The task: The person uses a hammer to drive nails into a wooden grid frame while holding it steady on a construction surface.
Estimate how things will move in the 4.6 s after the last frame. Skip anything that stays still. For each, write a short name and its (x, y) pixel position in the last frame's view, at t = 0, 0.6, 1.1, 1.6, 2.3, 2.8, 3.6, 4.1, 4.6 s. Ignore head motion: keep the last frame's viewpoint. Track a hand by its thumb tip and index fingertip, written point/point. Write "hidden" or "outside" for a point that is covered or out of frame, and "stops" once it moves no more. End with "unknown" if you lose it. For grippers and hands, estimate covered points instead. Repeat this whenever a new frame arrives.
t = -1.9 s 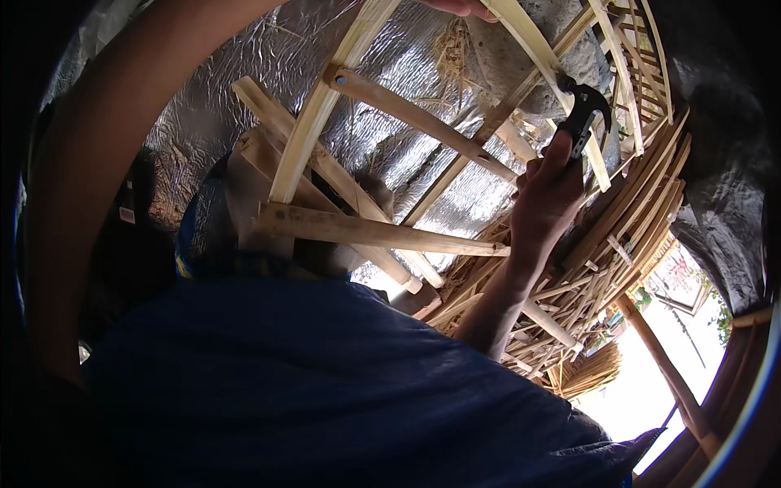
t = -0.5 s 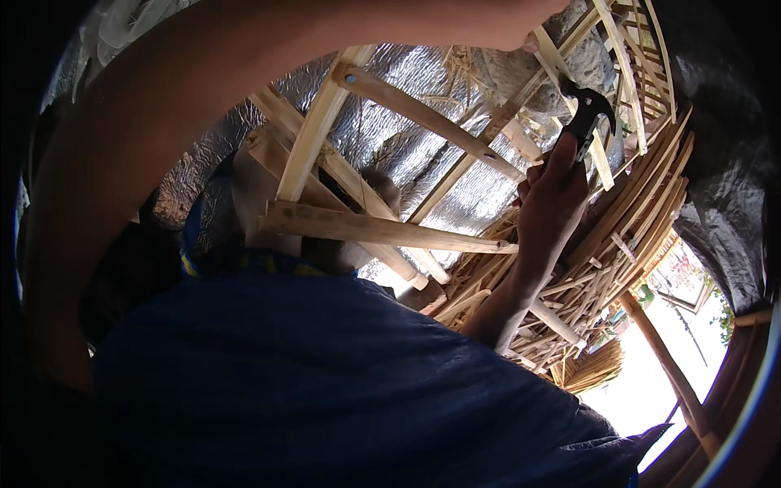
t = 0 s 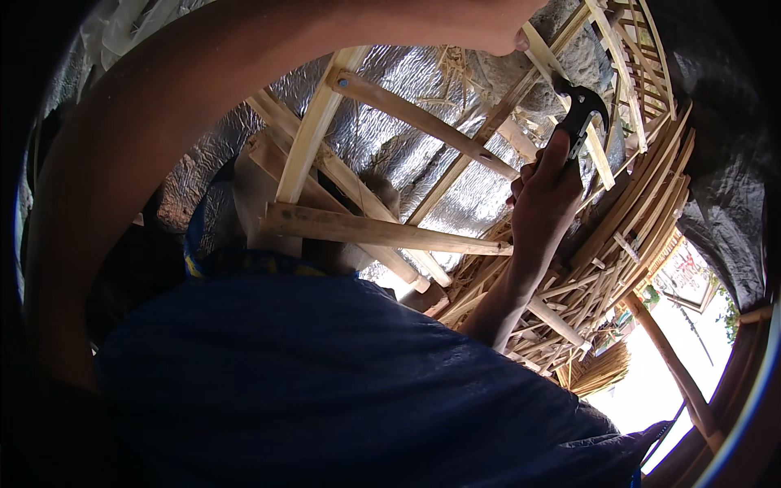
bamboo grid frame: (519, 95) (519, 91) (537, 79) (528, 79) (525, 75) (514, 68) (518, 64) (525, 68) (517, 65)
black claw hammer: (577, 120) (577, 118) (700, 203) (609, 128) (551, 117) (622, 167) (631, 216) (543, 116) (598, 144)
left hand: (483, 14)/(486, 5) (492, 19)/(486, 6) (511, 28)/outside (512, 53)/(476, 9) (501, 54)/(463, 27) (490, 52)/(448, 19) (489, 16)/(440, 4) (505, 19)/(442, 1) (492, 19)/(448, 7)
right hand: (561, 135)/(531, 166) (560, 135)/(532, 167) (690, 230)/(646, 191) (578, 156)/(552, 165) (547, 148)/(521, 159) (601, 186)/(568, 172) (606, 220)/(594, 191) (554, 141)/(514, 157) (606, 184)/(548, 179)

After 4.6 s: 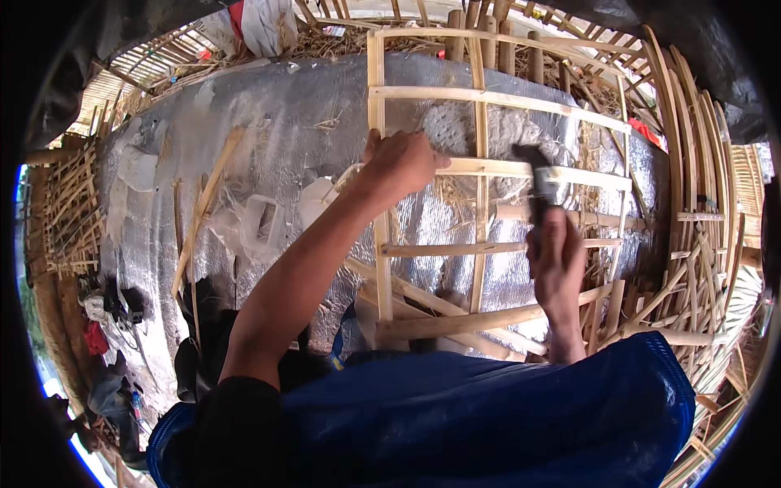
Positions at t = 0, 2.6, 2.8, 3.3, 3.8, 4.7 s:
bamboo grid frame: (482, 173) (499, 101) (535, 125) (536, 209) (533, 203) (520, 204)
black claw hammer: (543, 187) (549, 192) (598, 201) (594, 263) (588, 228) (542, 179)
left hand: (447, 160)/(426, 167) (484, 54)/(420, 1) (495, 78)/(439, 74) (498, 173)/(470, 184) (453, 110)/(426, 127) (456, 98)/(431, 132)
right hand: (559, 208)/(534, 234) (530, 210)/(543, 218) (592, 214)/(600, 210) (592, 281)/(598, 266) (569, 247)/(581, 246) (534, 188)/(545, 196)

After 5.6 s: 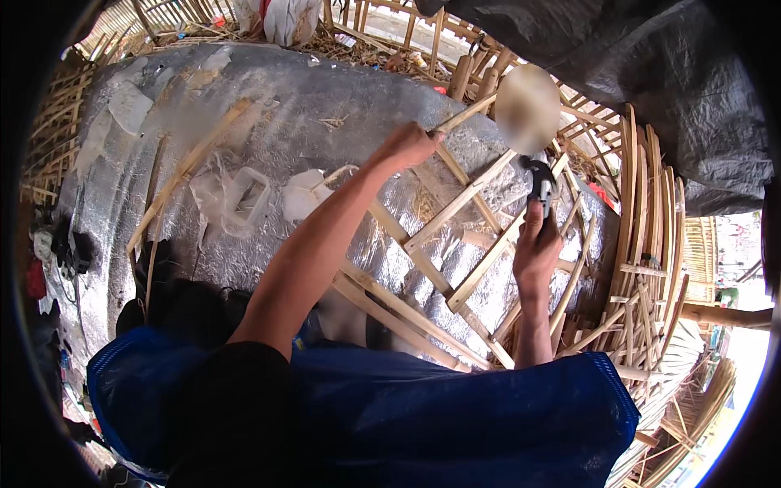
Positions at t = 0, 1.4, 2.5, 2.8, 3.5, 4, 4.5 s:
bamboo grid frame: (500, 226) (498, 235) (592, 95) (645, 99) (676, 192) (680, 209) (702, 264)
black claw hammer: (541, 189) (513, 214) (573, 363) (638, 372) (670, 399) (639, 429) (617, 438)
left hand: (444, 133)/(418, 156) (476, 217)/(469, 140) (506, 80)/(476, 9) (565, 90)/(510, 28) (587, 158)/(547, 80) (591, 161)/(540, 75) (647, 217)/(626, 122)
right hand: (534, 200)/(525, 221) (509, 218)/(511, 239) (583, 370)/(561, 362) (635, 384)/(615, 372) (665, 405)/(650, 375) (655, 415)/(653, 396) (640, 416)/(635, 408)

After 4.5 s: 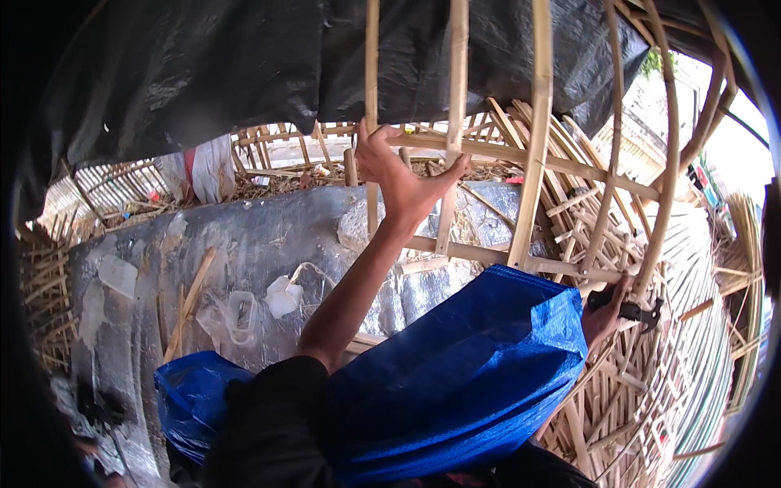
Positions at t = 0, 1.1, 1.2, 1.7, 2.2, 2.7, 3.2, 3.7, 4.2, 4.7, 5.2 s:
bamboo grid frame: (535, 146) (566, 144) (566, 145) (564, 141) (561, 145) (556, 144) (555, 149) (507, 138) (503, 139) (510, 142) (509, 147)
black claw hammer: (627, 310) (630, 307) (630, 308) (629, 303) (627, 298) (623, 297) (597, 289) (569, 280) (602, 293) (568, 277) (561, 279)
left hand: (462, 161)/(400, 130) (457, 129)/(431, 115) (459, 127)/(434, 115) (443, 113)/(421, 102) (426, 116)/(410, 100) (423, 112)/(405, 99) (431, 113)/(409, 102) (396, 104)/(386, 95) (406, 122)/(398, 112) (399, 118)/(391, 111) (405, 114)/(396, 108)
right hand: (627, 279)/(619, 278) (629, 288)/(625, 275) (628, 289)/(624, 276) (623, 289)/(622, 278) (616, 283)/(614, 274) (613, 282)/(610, 274) (609, 279)/(606, 271) (595, 281)/(594, 274) (592, 287)/(591, 281) (588, 280)/(587, 275) (574, 290)/(573, 284)

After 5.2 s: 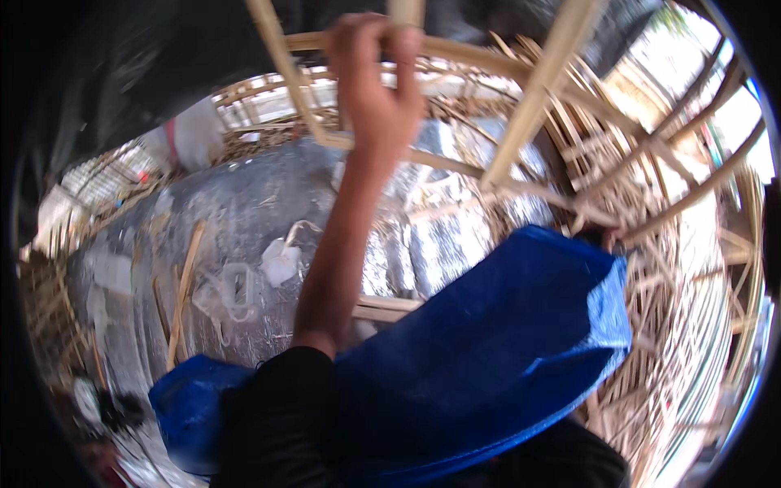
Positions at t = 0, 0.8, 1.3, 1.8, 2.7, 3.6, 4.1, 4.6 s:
bamboo grid frame: (543, 79) (465, 93) (489, 127) (498, 138) (405, 167) (418, 169) (413, 184) (422, 179)
black claw hammer: (592, 235) (566, 237) (572, 249) (614, 240) (373, 257) (535, 251) (526, 255) (511, 270)
left hand: (409, 33)/(396, 26) (340, 47)/(339, 47) (424, 53)/(399, 64) (450, 69)/(442, 96) (236, 132)/(238, 151) (310, 148)/(303, 160) (300, 157)/(294, 170) (406, 148)/(366, 135)
right hand: (606, 249)/(605, 242) (595, 226)/(593, 219) (587, 233)/(587, 226) (633, 224)/(631, 209) (373, 267)/(371, 245) (507, 234)/(509, 247) (513, 237)/(512, 251) (501, 254)/(499, 264)

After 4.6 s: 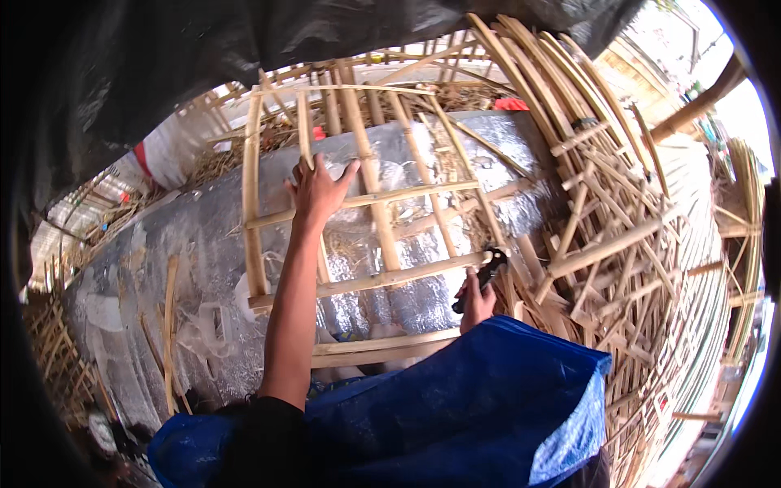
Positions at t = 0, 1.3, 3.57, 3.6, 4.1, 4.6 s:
bamboo grid frame: (375, 195) (355, 194) (345, 217) (345, 217) (361, 219) (361, 219)
black claw hammer: (483, 276) (444, 324) (444, 324) (444, 324) hidden hidden
flat bamboo slat: (378, 344) (378, 344) (378, 344) (378, 344) (320, 335) (343, 351)
left hand: (352, 164)/(310, 154) (291, 183)/(277, 168) (338, 211)/(330, 191) (340, 212)/(332, 192) (399, 340)/(389, 330) (390, 341)/(384, 323)
right hand: (468, 268)/(467, 277) (507, 414)/(521, 410) (453, 344)/(466, 324) (449, 344)/(463, 321) (461, 342)/(470, 326) (466, 346)/(475, 330)

